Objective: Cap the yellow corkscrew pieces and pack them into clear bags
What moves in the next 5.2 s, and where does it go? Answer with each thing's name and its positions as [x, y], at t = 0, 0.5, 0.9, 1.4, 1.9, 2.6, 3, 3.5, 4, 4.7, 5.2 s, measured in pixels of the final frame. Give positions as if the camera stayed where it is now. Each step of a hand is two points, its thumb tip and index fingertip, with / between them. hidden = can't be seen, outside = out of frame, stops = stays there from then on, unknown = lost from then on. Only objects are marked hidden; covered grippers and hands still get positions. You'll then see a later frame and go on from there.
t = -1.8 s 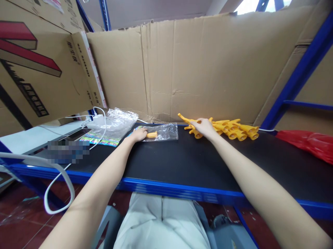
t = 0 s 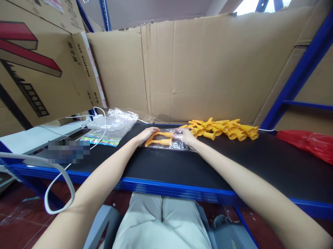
clear plastic bag with colorful header: [165, 139] [165, 139] [165, 140] [161, 136] [159, 134] [160, 136] [164, 138] stops
yellow corkscrew piece: [160, 142] [158, 143] [157, 144] [151, 141] [151, 141] [151, 141] [157, 143] [157, 144] [158, 145] [159, 143] [160, 142]
yellow corkscrew piece: [164, 134] [164, 134] [164, 134] [156, 131] [156, 131] [156, 131] [161, 133] [162, 134] [162, 135] hidden hidden
yellow corkscrew piece: hidden hidden hidden [186, 128] [184, 129] [181, 134] [174, 134] [177, 134] [176, 135] [170, 131] [168, 130]
left hand: [156, 130]/[161, 129] [156, 132]/[160, 130] [158, 131]/[159, 130] [152, 131]/[152, 129] [149, 130]/[148, 128] [152, 131]/[152, 129] [156, 132]/[155, 131] [157, 134]/[161, 132] [158, 134]/[161, 133] [156, 130]/[157, 123] [156, 130]/[158, 123]
right hand: [172, 136]/[173, 131] [172, 142]/[170, 141] [170, 145]/[164, 143] [193, 130]/[190, 131] [187, 128]/[190, 124] [178, 135]/[178, 133] [178, 136]/[176, 134] [184, 138]/[185, 139] [180, 136]/[182, 137] [177, 136]/[181, 132] [177, 133]/[179, 131]

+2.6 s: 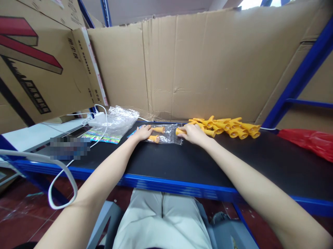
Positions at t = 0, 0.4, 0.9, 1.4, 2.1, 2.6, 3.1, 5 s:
yellow corkscrew piece: [153, 139] [158, 141] [158, 142] [159, 143] [160, 141] [161, 140] [162, 140] [158, 137]
yellow corkscrew piece: [182, 131] [175, 132] [178, 132] [177, 133] [171, 129] [169, 128] [166, 127] [162, 129]
yellow corkscrew piece: hidden hidden hidden hidden hidden hidden [199, 131] [192, 131]
left hand: [153, 128]/[153, 127] [157, 130]/[156, 129] [158, 131]/[162, 130] [159, 132]/[162, 131] [157, 128]/[158, 121] [157, 128]/[159, 121] [159, 130]/[161, 122] [152, 131]/[154, 130]
right hand: [179, 133]/[179, 131] [179, 134]/[177, 132] [185, 136]/[186, 137] [181, 134]/[183, 135] [178, 134]/[182, 130] [178, 131]/[180, 129] [174, 134]/[176, 131] [189, 134]/[188, 131]

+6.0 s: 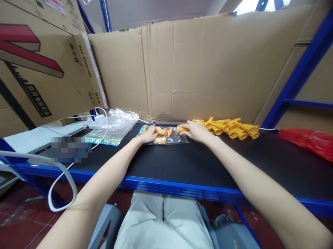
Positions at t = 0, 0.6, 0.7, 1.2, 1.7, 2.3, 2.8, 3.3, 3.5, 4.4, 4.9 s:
yellow corkscrew piece: [184, 129] [181, 137] [180, 136] [176, 140] [176, 138] [173, 134] [167, 132] [165, 132] [166, 133] hidden hidden
yellow corkscrew piece: hidden hidden hidden hidden hidden hidden [206, 133] [206, 133] [206, 133] [197, 131] [190, 129]
right hand: [181, 132]/[180, 126] [182, 140]/[179, 136] [179, 137]/[176, 133] [180, 133]/[175, 128] [181, 132]/[182, 135] [179, 132]/[183, 140] [175, 133]/[179, 139] [178, 131]/[182, 133] [175, 135]/[180, 136] [200, 134]/[200, 135] [192, 133]/[190, 131]

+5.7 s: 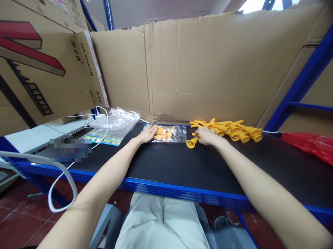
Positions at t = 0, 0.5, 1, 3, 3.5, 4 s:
clear plastic bag with colorful header: [166, 133] [167, 135] [169, 136] [172, 140] stops
yellow corkscrew piece: [193, 141] [193, 127] [186, 131] [173, 144] [172, 143] hidden
right hand: [200, 139]/[195, 139] [202, 132]/[201, 132] [192, 134]/[191, 134] [181, 137]/[182, 136] [182, 134]/[182, 128] [186, 128]/[185, 131]

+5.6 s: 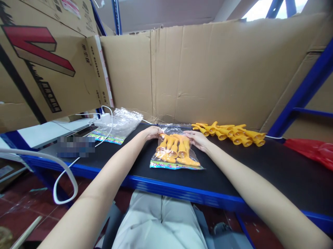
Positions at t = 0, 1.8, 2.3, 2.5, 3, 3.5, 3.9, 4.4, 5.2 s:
clear plastic bag with colorful header: [174, 149] hidden [288, 133] [285, 135] [268, 143] [265, 143] [260, 142] [269, 144] [269, 144]

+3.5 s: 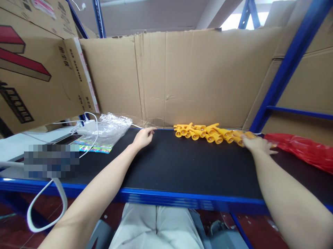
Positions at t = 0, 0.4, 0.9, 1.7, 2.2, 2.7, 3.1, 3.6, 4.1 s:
clear plastic bag with colorful header: hidden hidden [109, 133] [112, 129] [150, 130] [150, 135] [149, 135] [145, 134] [146, 135]
yellow corkscrew piece: hidden hidden [182, 127] [182, 127] [182, 127] [184, 125] [173, 136] [173, 142] [173, 139]
left hand: [151, 134]/[157, 130] [143, 133]/[144, 125] [123, 137]/[118, 128] [125, 132]/[127, 123] [147, 141]/[162, 135] [146, 142]/[154, 138] [146, 138]/[149, 133] [159, 140]/[154, 139] [163, 142]/[160, 144]
right hand: [240, 136]/[253, 135] [245, 131]/[254, 131] [211, 122]/[210, 115] [182, 136]/[181, 129] [183, 134]/[184, 131] [188, 127]/[188, 121] [179, 136]/[177, 131] [182, 147]/[183, 143] [180, 143]/[180, 140]

